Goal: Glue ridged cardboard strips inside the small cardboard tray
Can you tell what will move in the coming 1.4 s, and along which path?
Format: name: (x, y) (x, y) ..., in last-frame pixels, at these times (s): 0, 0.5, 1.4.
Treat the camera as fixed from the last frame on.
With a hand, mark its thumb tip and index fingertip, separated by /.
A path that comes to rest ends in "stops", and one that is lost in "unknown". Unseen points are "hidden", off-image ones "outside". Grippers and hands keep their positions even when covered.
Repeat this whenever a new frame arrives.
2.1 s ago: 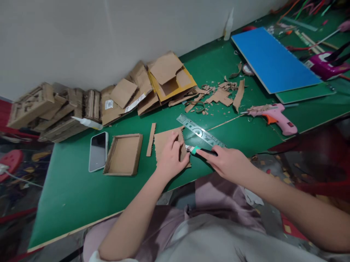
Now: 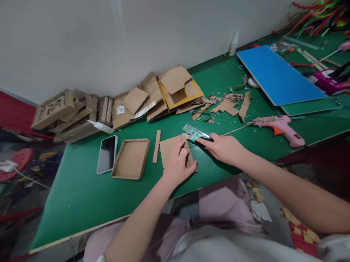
black and teal utility knife: (202, 140) (213, 142) (216, 147)
long cardboard strip: (187, 153) (184, 148) (165, 164)
left hand: (196, 162)/(191, 157) (186, 157)/(189, 147) (163, 164)/(164, 156)
right hand: (207, 147)/(196, 139) (218, 148)/(208, 136) (218, 154)/(212, 137)

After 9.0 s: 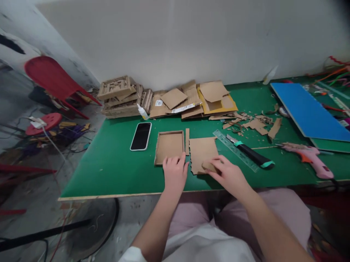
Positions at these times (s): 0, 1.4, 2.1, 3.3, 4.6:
square cardboard sheet with jagged edge: (204, 155) (204, 126) (203, 130) stops
long cardboard strip: (209, 167) (204, 141) (192, 134) (190, 134) (197, 142)
small cardboard tray: (170, 148) (168, 138) stops
left hand: (187, 162)/(185, 154) (195, 145)/(195, 141) (188, 139)/(188, 136) (188, 136)/(186, 131) (198, 149)/(198, 140)
right hand: (208, 170)/(207, 164) (205, 121)/(193, 129) (205, 125)/(202, 127) (203, 126)/(205, 133) (206, 125)/(202, 131)

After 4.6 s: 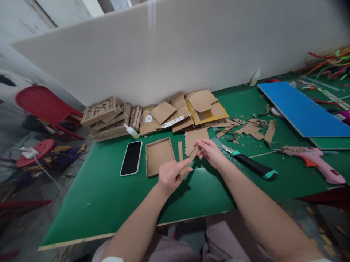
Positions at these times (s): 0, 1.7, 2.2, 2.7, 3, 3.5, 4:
long cardboard strip: (189, 161) (200, 155) (200, 155) (191, 155) (184, 163) (177, 154) (163, 155)
right hand: (197, 140)/(194, 146) (198, 142)/(201, 147) (199, 139)/(199, 146) (196, 144)/(197, 147) (194, 145)/(195, 149) (192, 145)/(192, 138) (183, 170)/(177, 167)

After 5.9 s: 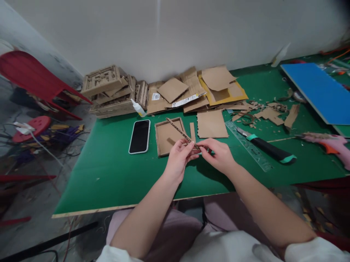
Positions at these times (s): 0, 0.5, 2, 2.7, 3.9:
long cardboard strip: (183, 135) (168, 121) (181, 136) (186, 142) (201, 148)
left hand: (195, 143)/(190, 142) (179, 135)/(176, 133) (201, 150)/(195, 144) (200, 156)/(195, 151) (212, 163)/(210, 154)

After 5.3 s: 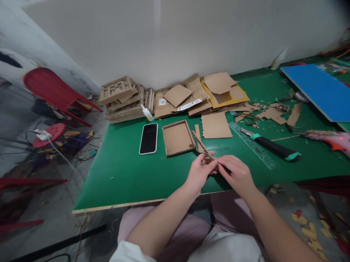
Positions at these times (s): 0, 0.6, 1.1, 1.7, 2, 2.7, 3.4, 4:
long cardboard strip: (203, 147) (216, 142) (216, 139) (212, 138) (211, 138) (213, 140) (212, 139) (194, 145)
short ridged cardboard strip: (199, 138) (199, 138) (199, 139) (192, 139) (192, 139) (197, 144) (202, 150) (199, 147)
small cardboard tray: (178, 138) (178, 138) (182, 140) (171, 140) (171, 141) (175, 146) stops
left hand: (219, 161)/(214, 154) (202, 153)/(202, 145) (188, 157)/(198, 148) (176, 155)/(189, 146) (175, 159)/(189, 148) (183, 162)/(197, 155) (212, 161)/(213, 152) (207, 155)/(209, 151)
right hand: (219, 165)/(214, 162) (227, 158)/(224, 156) (209, 152)/(206, 149) (211, 142)/(205, 139) (198, 149)/(197, 144) (219, 153)/(215, 141) (220, 156)/(218, 147) (218, 166)/(209, 162)

